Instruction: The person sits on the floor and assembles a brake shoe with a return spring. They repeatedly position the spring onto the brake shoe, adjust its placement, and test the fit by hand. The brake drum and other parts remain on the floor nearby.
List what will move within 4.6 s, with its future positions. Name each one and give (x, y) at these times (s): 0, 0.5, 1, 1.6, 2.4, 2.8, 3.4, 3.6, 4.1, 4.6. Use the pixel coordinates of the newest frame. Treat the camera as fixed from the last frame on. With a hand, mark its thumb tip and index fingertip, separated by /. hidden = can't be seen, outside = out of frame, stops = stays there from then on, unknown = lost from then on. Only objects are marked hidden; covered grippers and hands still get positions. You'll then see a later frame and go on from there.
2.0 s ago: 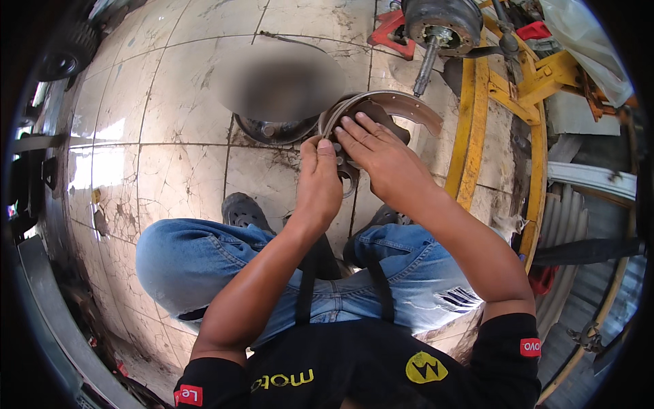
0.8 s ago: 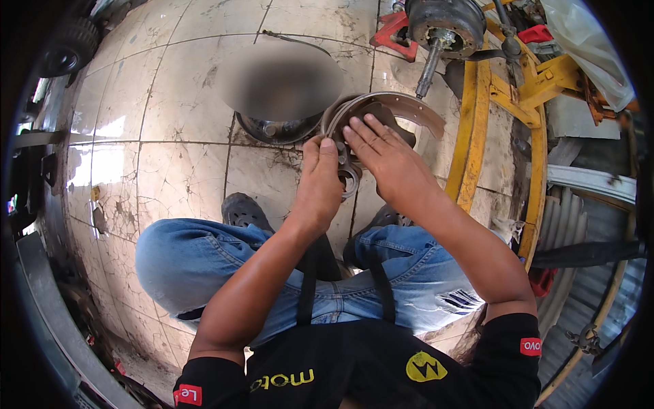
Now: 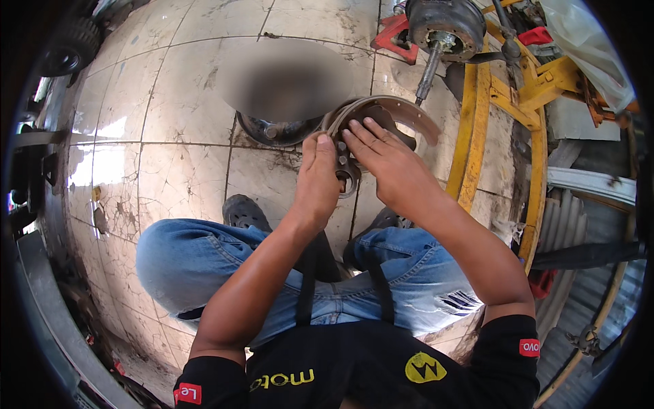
dark piece of sandpaper: (393, 131) (393, 130) (394, 131) (392, 127) (398, 133) (394, 129) (395, 132) (397, 140) (401, 130) (407, 127)
right hand: (374, 164)/(349, 135) (382, 163)/(349, 133) (380, 162)/(349, 131) (376, 159)/(348, 128) (380, 163)/(352, 133) (378, 160)/(350, 130) (382, 164)/(352, 133) (377, 166)/(351, 135) (384, 157)/(358, 123) (384, 155)/(363, 124)

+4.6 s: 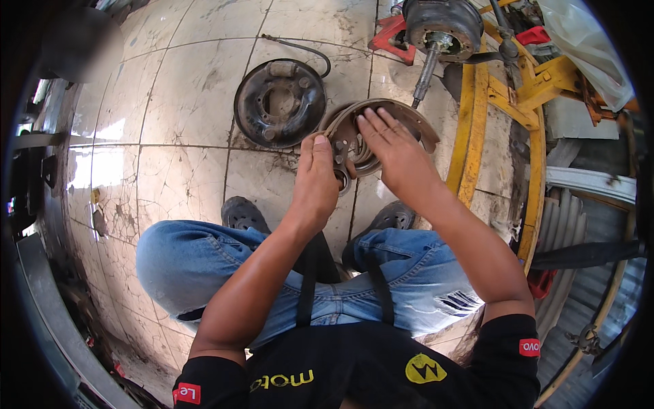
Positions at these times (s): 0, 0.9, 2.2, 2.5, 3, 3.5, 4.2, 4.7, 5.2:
curved rusty brake shoe: (367, 106) (320, 61) (237, 111) (245, 123) (261, 128) (270, 115) (280, 114) (276, 117) (327, 80)
dark piece of sandpaper: (405, 128) (443, 100) (405, 130) (410, 129) (409, 131) (406, 134) (409, 135) (415, 127) (435, 101)
left hand: (317, 132)/(340, 134) (259, 108)/(292, 111) (245, 128)/(233, 131) (258, 125)/(244, 126) (274, 127)/(256, 127) (269, 124)/(254, 131) (271, 122)/(254, 130) (260, 118)/(247, 128) (275, 115)/(303, 118)
right hand: (382, 156)/(361, 125) (453, 145)/(428, 102) (397, 164)/(366, 138) (396, 162)/(371, 134) (401, 164)/(368, 135) (398, 167)/(366, 140) (397, 169)/(368, 140) (402, 161)/(375, 131) (430, 141)/(409, 103)

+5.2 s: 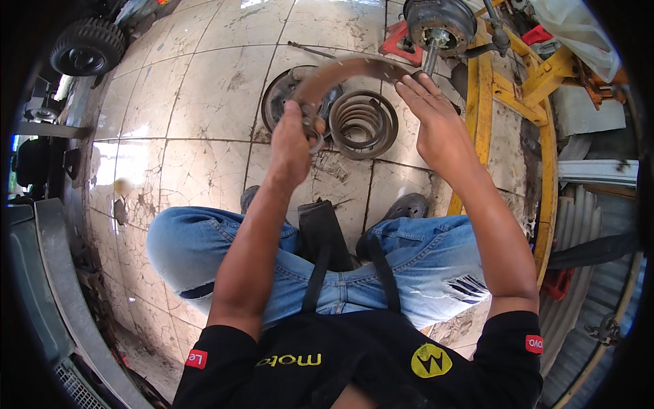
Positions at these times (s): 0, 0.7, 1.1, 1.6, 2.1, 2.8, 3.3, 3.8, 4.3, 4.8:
curved rusty brake shoe: (334, 73) (369, 97) (369, 99) (370, 99) (371, 99) (374, 98) stops
dark piece of sandpaper: (426, 82) (395, 118) (393, 118) (387, 117) (385, 120) (391, 117) (392, 115) (402, 116) (397, 116) (387, 112)
left hand: (289, 102)/(314, 107) (325, 124)/(351, 138) stops
right hand: (427, 119)/(403, 85) (375, 144)/(356, 119) (371, 146)/(354, 121) (375, 145)/(355, 120) (371, 143)/(354, 118) (364, 143)/(349, 121) (363, 145)/(349, 122) (378, 140)/(362, 114) (373, 144)/(352, 121) (378, 144)/(357, 121)

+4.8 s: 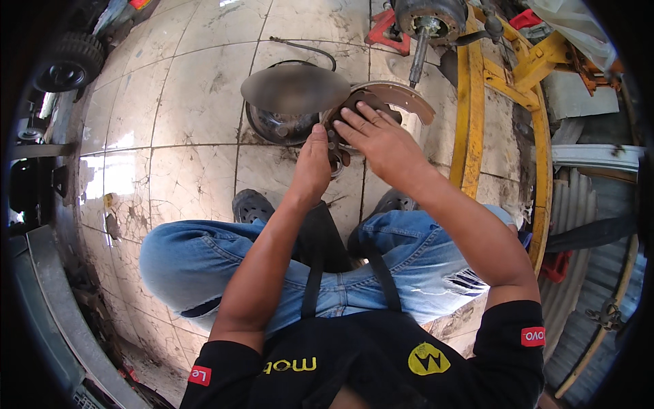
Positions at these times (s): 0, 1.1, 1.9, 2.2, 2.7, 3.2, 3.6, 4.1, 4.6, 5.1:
dark piece of sandpaper: (379, 107) (387, 113) (389, 113) (399, 108) (392, 111) (384, 111) (377, 110) (378, 111) (380, 112) (388, 113)
right hand: (371, 141)/(347, 118) (369, 140)/(348, 115) (371, 141)/(349, 115) (374, 136)/(353, 112) (367, 139)/(347, 114) (357, 143)/(341, 117) (354, 143)/(339, 118) (357, 139)/(343, 114) stops

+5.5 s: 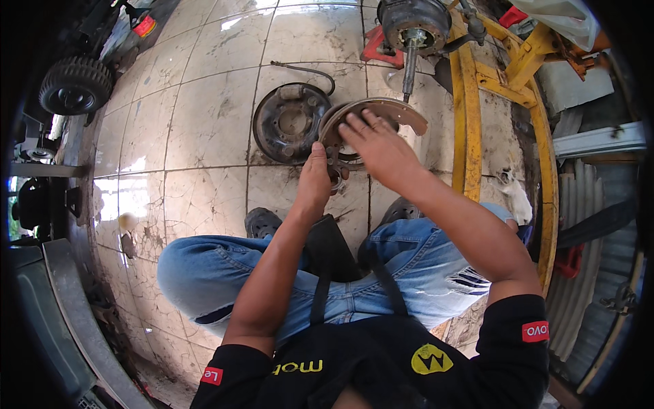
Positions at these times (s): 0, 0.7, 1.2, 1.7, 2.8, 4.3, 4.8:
curved rusty brake shoe: (361, 106) (363, 106) (369, 100) (370, 99) (373, 99) (362, 105) (362, 101)
dark piece of sandpaper: (383, 123) (383, 121) (381, 113) (381, 114) (369, 111) hidden hidden
left hand: (315, 143)/(339, 151) (320, 138)/(341, 145) (329, 128)/(349, 130) (330, 129)/(347, 135) (328, 129)/(343, 134) (338, 122)/(355, 131) (332, 124)/(346, 128)
right hand: (359, 151)/(343, 129) (373, 147)/(348, 125) (379, 138)/(352, 117) (376, 142)/(352, 116) (363, 148)/(351, 115) (386, 136)/(359, 112) (385, 141)/(358, 118)

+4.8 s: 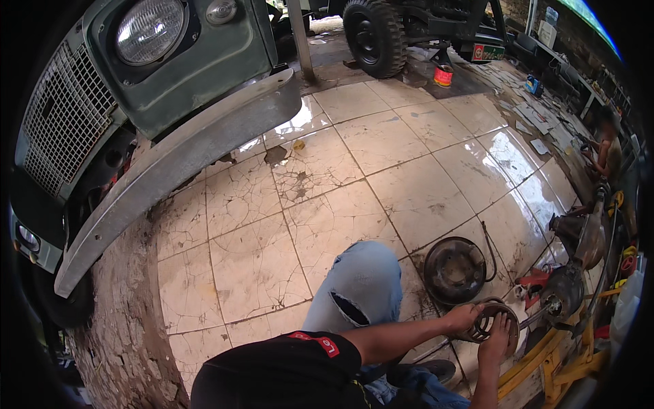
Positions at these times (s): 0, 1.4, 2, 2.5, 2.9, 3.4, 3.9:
curved rusty brake shoe: (504, 310) (501, 315) (498, 302) (498, 298) (502, 303) (505, 312) (503, 310)
left hand: (483, 303)/(479, 311) (483, 309)/(481, 314) (470, 290)/(466, 301) (469, 286)/(465, 291) (473, 290)/(468, 297) (476, 299)/(473, 311) (475, 297)/(472, 311)
right hand: (488, 340)/(493, 315) (484, 343)/(490, 317) (468, 323)/(485, 307) (465, 314)/(482, 300) (478, 323)/(490, 305) (479, 330)/(490, 311) (478, 329)/(488, 309)

